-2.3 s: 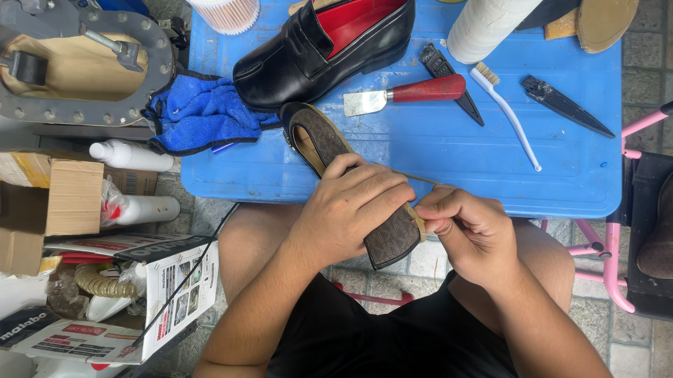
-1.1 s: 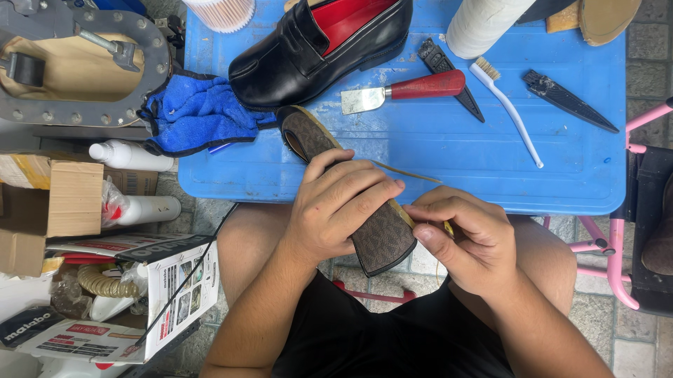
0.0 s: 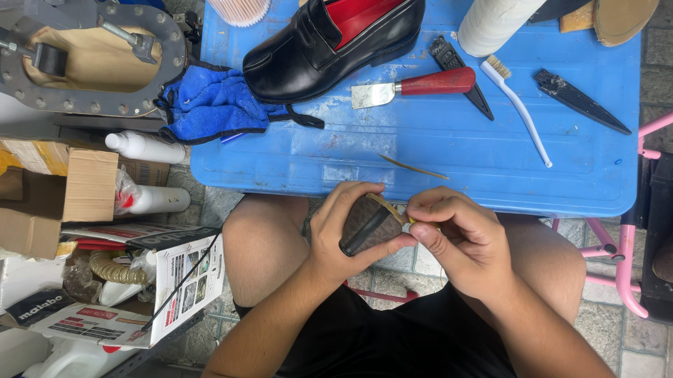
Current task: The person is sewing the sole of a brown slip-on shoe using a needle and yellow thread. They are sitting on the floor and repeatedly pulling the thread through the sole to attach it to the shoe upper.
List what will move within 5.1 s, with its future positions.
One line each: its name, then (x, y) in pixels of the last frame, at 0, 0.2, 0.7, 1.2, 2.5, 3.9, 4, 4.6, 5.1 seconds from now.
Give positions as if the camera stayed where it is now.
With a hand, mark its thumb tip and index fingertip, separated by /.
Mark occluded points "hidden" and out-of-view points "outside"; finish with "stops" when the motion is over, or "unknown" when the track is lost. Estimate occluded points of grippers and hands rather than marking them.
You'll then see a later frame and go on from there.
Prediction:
brown patterned flat shoe: (363, 224) (366, 228) (370, 226) (374, 229) (376, 232) (378, 238) (378, 238) (380, 241) (379, 236)
left hand: (411, 242)/(380, 186) (417, 241)/(378, 187) (418, 236)/(380, 184) (417, 237)/(382, 186) (417, 241)/(386, 192) (421, 253)/(391, 199) (421, 254)/(393, 199) (426, 257)/(398, 203) (415, 249)/(393, 202)
right hand: (416, 230)/(412, 218) (415, 232)/(414, 218) (413, 225)/(412, 214) (414, 226)/(413, 216) (415, 231)/(415, 225) (418, 236)/(416, 230) (418, 235)/(416, 230) (422, 238)/(420, 234) (418, 234)/(414, 228)

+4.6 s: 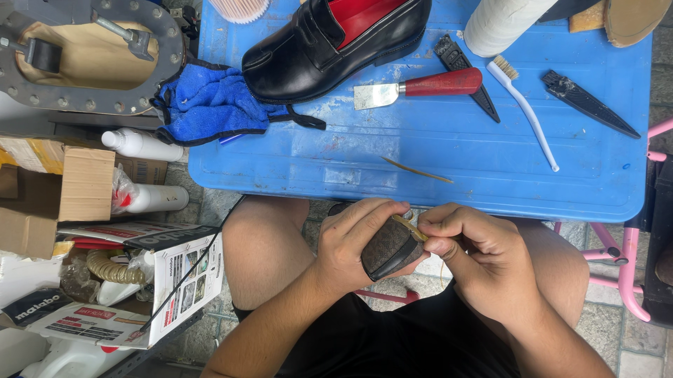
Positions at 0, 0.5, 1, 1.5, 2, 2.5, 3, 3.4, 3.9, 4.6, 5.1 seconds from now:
brown patterned flat shoe: (385, 244) (384, 238) (386, 235) (386, 237) (374, 240) (366, 240) (366, 240) (365, 240) (375, 246) (353, 152) (376, 158)
small yellow craft knife: (424, 238) (420, 235) (423, 233) (423, 233) (423, 236) (416, 237) (416, 238) (416, 238) (412, 239) (431, 192) (452, 183)
short tan sole trimming: hidden hidden hidden hidden (412, 233) (412, 233) (412, 233) (411, 237) (406, 235) (429, 180) (453, 173)
left hand: (432, 261)/(404, 205) (421, 251)/(399, 203) (423, 254)/(401, 203) (426, 260)/(403, 206) (405, 240)/(396, 205) (391, 236)/(392, 214) (393, 238)/(394, 213) (399, 243)/(395, 217) (408, 262)/(387, 207) (399, 188)/(419, 146) (453, 220)/(429, 184)
right hand: (428, 241)/(426, 237) (423, 237)/(420, 230) (427, 232)/(423, 226) (427, 231)/(423, 227) (426, 239)/(423, 229) (419, 237)/(416, 232) (418, 236)/(417, 231) (417, 237)/(414, 233) (415, 240)/(411, 233) (434, 198)/(437, 184) (458, 186)/(462, 176)

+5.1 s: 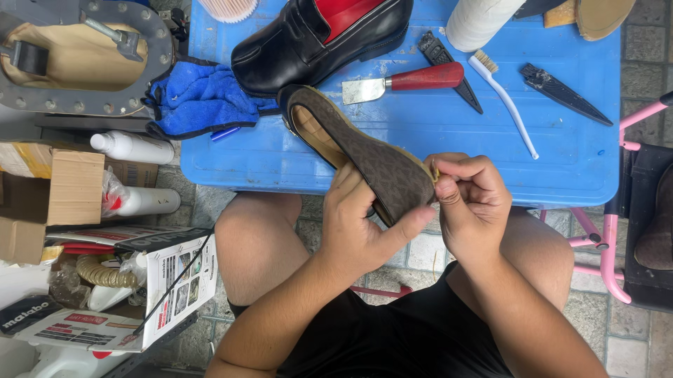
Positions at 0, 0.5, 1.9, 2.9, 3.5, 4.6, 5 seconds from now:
brown patterned flat shoe: (360, 155) (355, 151) (350, 155) (348, 161) stops
small yellow craft knife: (435, 177) (434, 184) (425, 193) (421, 198) (419, 203) (425, 206) (427, 207)
short tan sole trimming: (434, 168) (436, 173) (430, 183) (426, 187) (429, 194) (413, 195) (385, 150)
left hand: (435, 212)/(411, 179) (405, 193)/(407, 186) (396, 203)/(401, 194) (396, 209)/(399, 203) (394, 214)/(395, 216) (397, 223)/(404, 211) (393, 221)/(401, 216)
right hand: (441, 180)/(444, 170) (439, 192)/(440, 183) (423, 192)/(429, 189) (420, 197)/(425, 194) (420, 200)/(425, 197) (423, 200)/(417, 195) (432, 214)/(438, 201)

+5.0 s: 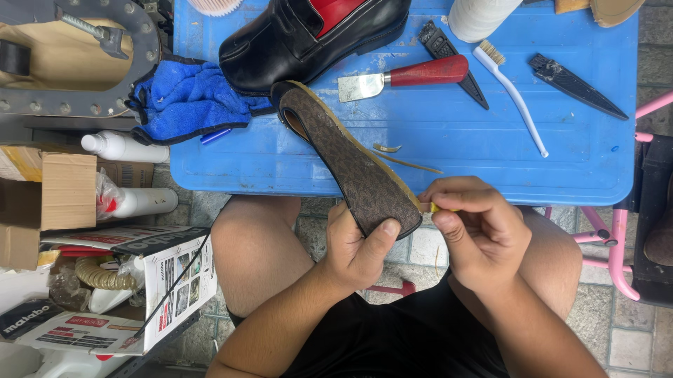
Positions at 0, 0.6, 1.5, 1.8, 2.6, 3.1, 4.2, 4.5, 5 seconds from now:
brown patterned flat shoe: (349, 162) (347, 160) (348, 160) (352, 162) (360, 225) (395, 213) (416, 222) (414, 221) (408, 212)
small yellow craft knife: (431, 208) (427, 212) (426, 209) (430, 199) (457, 244) (453, 205) (458, 210) (459, 206) (470, 206)
left hand: (395, 223)/(403, 216) (389, 219)/(397, 215) (394, 222)/(404, 215) (397, 226)/(404, 216) (405, 273)/(407, 249) (392, 173)/(412, 185) (406, 206)/(424, 209) (408, 209)/(424, 208) (413, 218)/(420, 199)
right hand: (436, 215)/(442, 201) (428, 215)/(434, 209) (425, 209)/(432, 204) (434, 203)/(438, 193) (430, 277)/(429, 227) (436, 212)/(414, 181) (451, 217)/(419, 187) (443, 223)/(419, 188) (451, 210)/(450, 165)

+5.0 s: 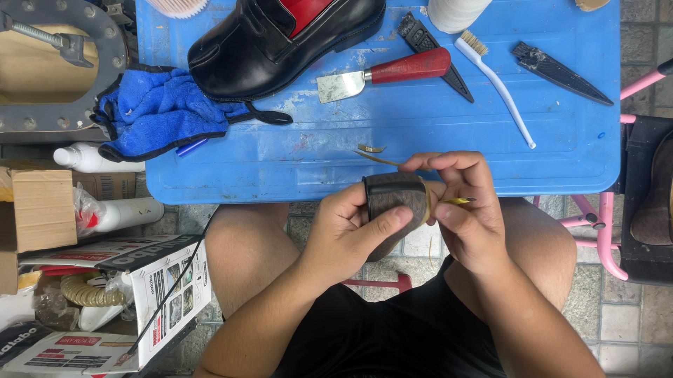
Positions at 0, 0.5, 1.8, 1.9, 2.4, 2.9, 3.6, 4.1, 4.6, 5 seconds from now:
brown patterned flat shoe: (395, 210) (383, 196) (341, 226) (376, 237) (394, 113) (388, 123) (402, 123) stops
small yellow craft knife: (459, 201) (441, 204) (459, 175) (458, 173) (450, 164) (439, 182) (448, 210) stops
left hand: (401, 217)/(407, 197) (388, 209)/(390, 174) (350, 282)/(312, 150) (356, 242)/(354, 185) (389, 191)/(382, 168) (397, 194)/(406, 174) (414, 179)/(427, 162) (407, 170)/(426, 159) stops
right hand: (439, 206)/(436, 160) (410, 203)/(408, 153) (425, 160)/(410, 165) (422, 176)/(394, 158) (412, 165)/(415, 108) (467, 186)/(445, 147) (447, 220)/(459, 206) (449, 217)/(457, 211) (449, 217)/(457, 217) (448, 211)/(456, 215)

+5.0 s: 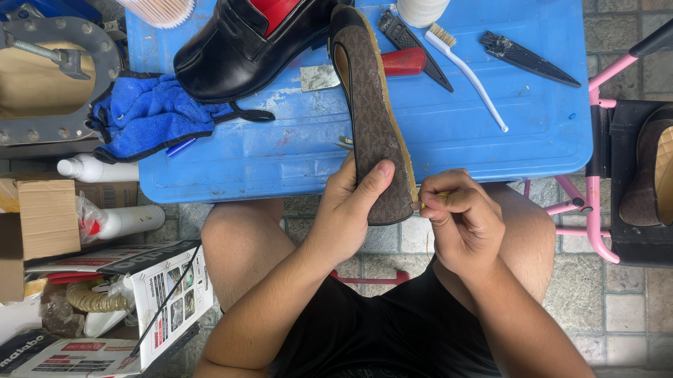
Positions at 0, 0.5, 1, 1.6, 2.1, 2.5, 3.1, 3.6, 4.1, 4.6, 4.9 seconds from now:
left hand: (381, 167)/(400, 158) (390, 172)/(401, 161) (391, 175)/(400, 169) (394, 181)/(401, 174) (396, 189)/(402, 187) (398, 192)/(403, 186) (400, 198)/(405, 193) (402, 200)/(405, 191) stops
right hand: (422, 203)/(431, 207) (420, 202)/(428, 204) (420, 202)/(425, 203) (419, 203)/(424, 204) (421, 204)/(423, 202) (421, 205)/(424, 201) (420, 204)/(421, 200) stops

